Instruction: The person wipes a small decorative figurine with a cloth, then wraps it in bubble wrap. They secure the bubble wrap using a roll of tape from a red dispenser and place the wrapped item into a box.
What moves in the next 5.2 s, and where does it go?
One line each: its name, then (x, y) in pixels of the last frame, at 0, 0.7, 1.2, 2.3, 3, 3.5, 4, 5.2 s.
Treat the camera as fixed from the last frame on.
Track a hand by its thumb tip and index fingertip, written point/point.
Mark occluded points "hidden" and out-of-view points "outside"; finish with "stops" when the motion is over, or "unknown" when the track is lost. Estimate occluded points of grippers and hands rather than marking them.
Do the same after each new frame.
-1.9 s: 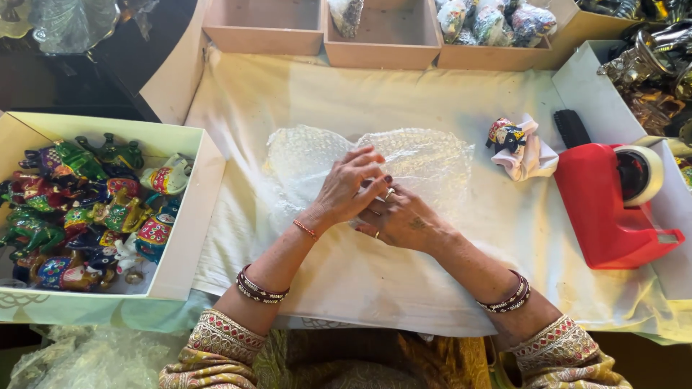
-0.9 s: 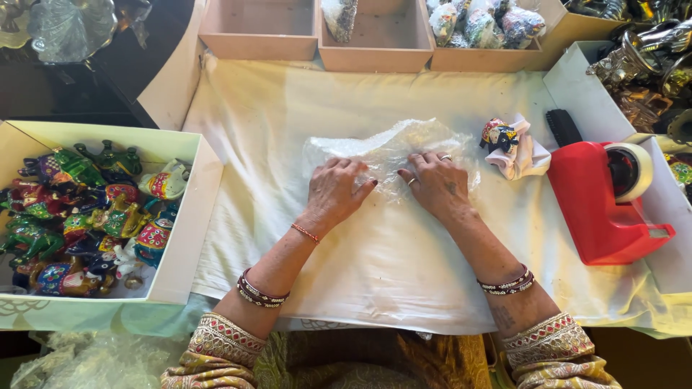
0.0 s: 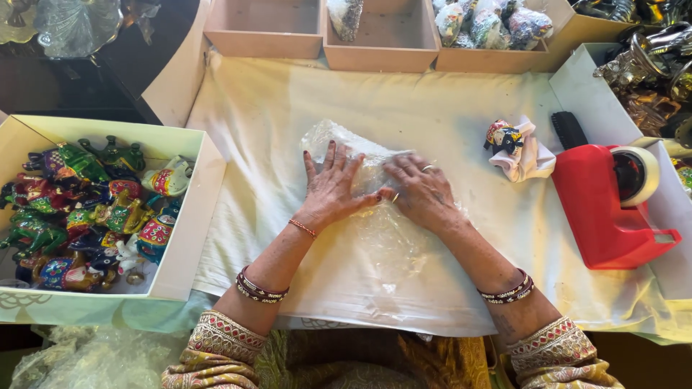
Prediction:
clear bubble wrap sheet: (378, 211) (387, 215) (394, 219) (361, 217) (377, 220) (374, 212) (381, 187) (374, 218)
dark painted elephant figurine: (503, 137) (503, 137) hidden (420, 147) (413, 163) (411, 150) (413, 158) (372, 170)
left hand: (380, 200)/(360, 152) (378, 209)/(383, 179) (378, 204)/(380, 164) (397, 211)/(377, 184) (358, 179)/(361, 162) (395, 242)/(396, 187) (370, 187)/(372, 159) (374, 187)/(369, 158)
right hand: (389, 199)/(382, 167) (393, 184)/(403, 163) (462, 146)/(479, 126) (424, 164)/(436, 145) (417, 171)/(421, 148) (424, 166)/(428, 145) (421, 169)/(426, 146) (397, 189)/(399, 152)

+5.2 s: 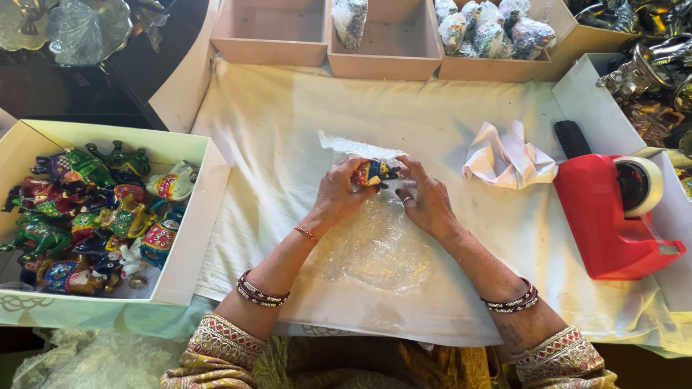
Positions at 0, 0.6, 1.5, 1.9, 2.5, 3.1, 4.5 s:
dark painted elephant figurine: (374, 173) (371, 174) (377, 187) (374, 185) hidden hidden (377, 186)
left hand: (376, 190)/(371, 161) (365, 184)/(370, 158) (373, 192)/(383, 178) (326, 166)/(332, 138) (386, 181)/(387, 177) (382, 177)/(382, 164) (370, 207)/(367, 200)
right hand: (399, 193)/(400, 155) (403, 177)/(404, 164) (395, 195)/(390, 173) (400, 193)/(395, 176) (401, 193)/(396, 164) (383, 206)/(384, 169) (407, 197)/(397, 189)

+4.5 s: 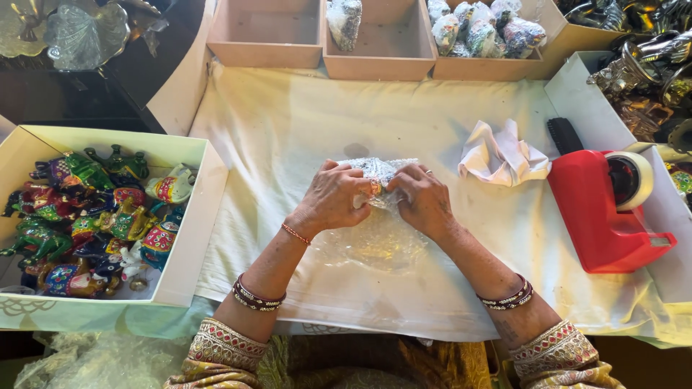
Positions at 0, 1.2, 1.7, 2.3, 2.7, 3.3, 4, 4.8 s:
clear bubble wrap sheet: (373, 211) (369, 216) (363, 203) (373, 177) (373, 177) (368, 180) (377, 185) (386, 153)
dark painted elephant figurine: (373, 184) (367, 185) (361, 188) (366, 193) (369, 194) (372, 194) (377, 190) (382, 159)
left hand: (366, 205)/(364, 198) (360, 216)/(358, 202) (362, 247)/(358, 245) (366, 141)/(362, 138) (367, 146)/(364, 142) (360, 137)/(342, 110) (382, 194)/(365, 169) (376, 166)/(363, 151)
right hand: (403, 194)/(393, 186) (379, 204)/(374, 175) (386, 185)/(373, 176) (395, 184)/(394, 184) (388, 180)/(389, 177) (396, 176)/(391, 162) (400, 176)/(395, 163) (439, 148)/(436, 135)

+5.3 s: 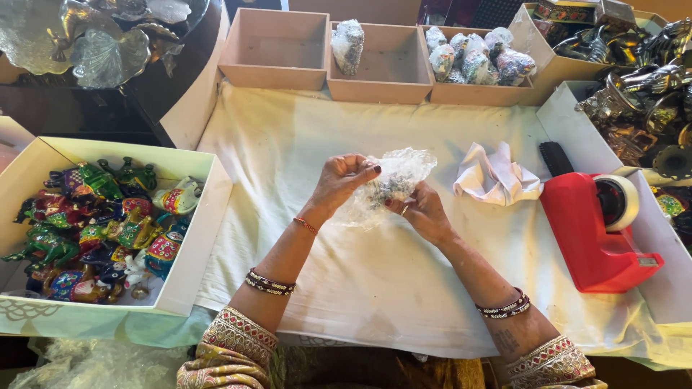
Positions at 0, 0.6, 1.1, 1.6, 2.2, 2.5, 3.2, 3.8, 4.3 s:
clear bubble wrap sheet: (389, 184) (401, 177) (390, 184) (388, 185) (397, 177) (384, 191) (385, 204) (383, 207) (372, 208)
dark painted elephant figurine: (387, 189) (399, 181) (390, 191) (390, 194) (395, 187) (384, 197) hidden hidden hidden
left hand: (376, 169)/(371, 174) (389, 194)/(391, 170) (388, 189)/(386, 184) (362, 153)/(368, 157) (387, 185)/(387, 165) (387, 190)/(390, 188) (380, 194)/(391, 180) (373, 195)/(385, 193) (376, 172)/(376, 165)
right hand: (388, 202)/(392, 185) (396, 198)/(396, 184) (391, 200)/(392, 187) (391, 197)/(393, 185) (398, 189)/(397, 181) (387, 208)/(385, 193) (384, 206)/(390, 185) (389, 199)/(396, 172) (400, 201)/(398, 192)

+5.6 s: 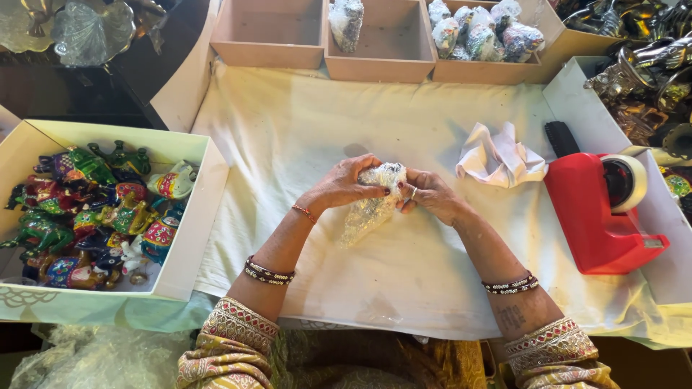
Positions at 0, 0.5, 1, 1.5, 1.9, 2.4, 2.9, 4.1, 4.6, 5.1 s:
clear bubble wrap sheet: (375, 197) (381, 181) (383, 176) (379, 169) (377, 171) (382, 171) (384, 173) (390, 162) (393, 160) (385, 163)
left hand: (386, 194)/(381, 169) (391, 184)/(383, 161) (393, 177)/(387, 163) (386, 175)/(388, 161) (388, 174)/(382, 163) (390, 178)/(383, 157) (386, 173)/(384, 159) (389, 178)/(382, 133) (389, 179)/(384, 170) (376, 161)/(370, 143)
right hand: (398, 184)/(386, 184) (404, 183)/(392, 168) (403, 177)/(396, 162) (411, 158)/(396, 156) (403, 175)/(403, 170) (392, 183)/(404, 140) (393, 182)/(402, 151) (400, 178)/(408, 151) stops

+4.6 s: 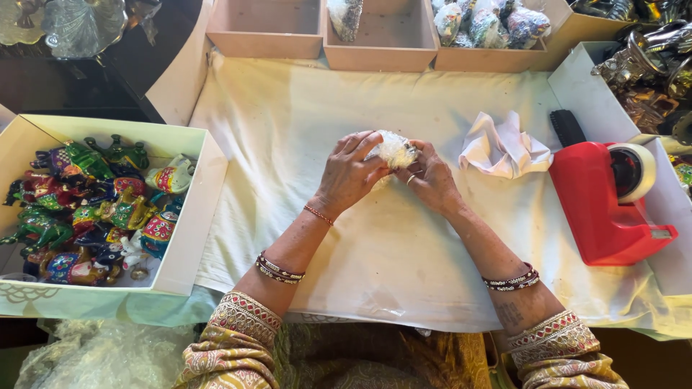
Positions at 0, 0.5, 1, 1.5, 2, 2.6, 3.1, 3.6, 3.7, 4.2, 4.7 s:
clear bubble wrap sheet: (391, 152) (383, 156) (378, 164) (371, 164) (371, 166) (372, 165) (377, 165) (380, 163) (385, 159) (403, 145) (410, 142)
left hand: (387, 171)/(382, 163) (374, 154)/(368, 136) (387, 168)/(379, 141) (380, 160)/(373, 157) (382, 161)/(377, 155) (382, 157)/(375, 154) (386, 163)/(378, 157) (385, 166)/(369, 139) (371, 146)/(367, 130) (369, 156)/(372, 152) (362, 168)/(360, 133)
right hand: (398, 171)/(408, 143) (396, 171)/(406, 144) (391, 177)/(399, 140) (386, 181)/(393, 169) (394, 173)/(394, 167) (405, 165)/(403, 162) (400, 174)/(401, 167) (392, 174)/(396, 148) (400, 168)/(403, 147) (429, 145)/(426, 136) (440, 141)/(427, 135)

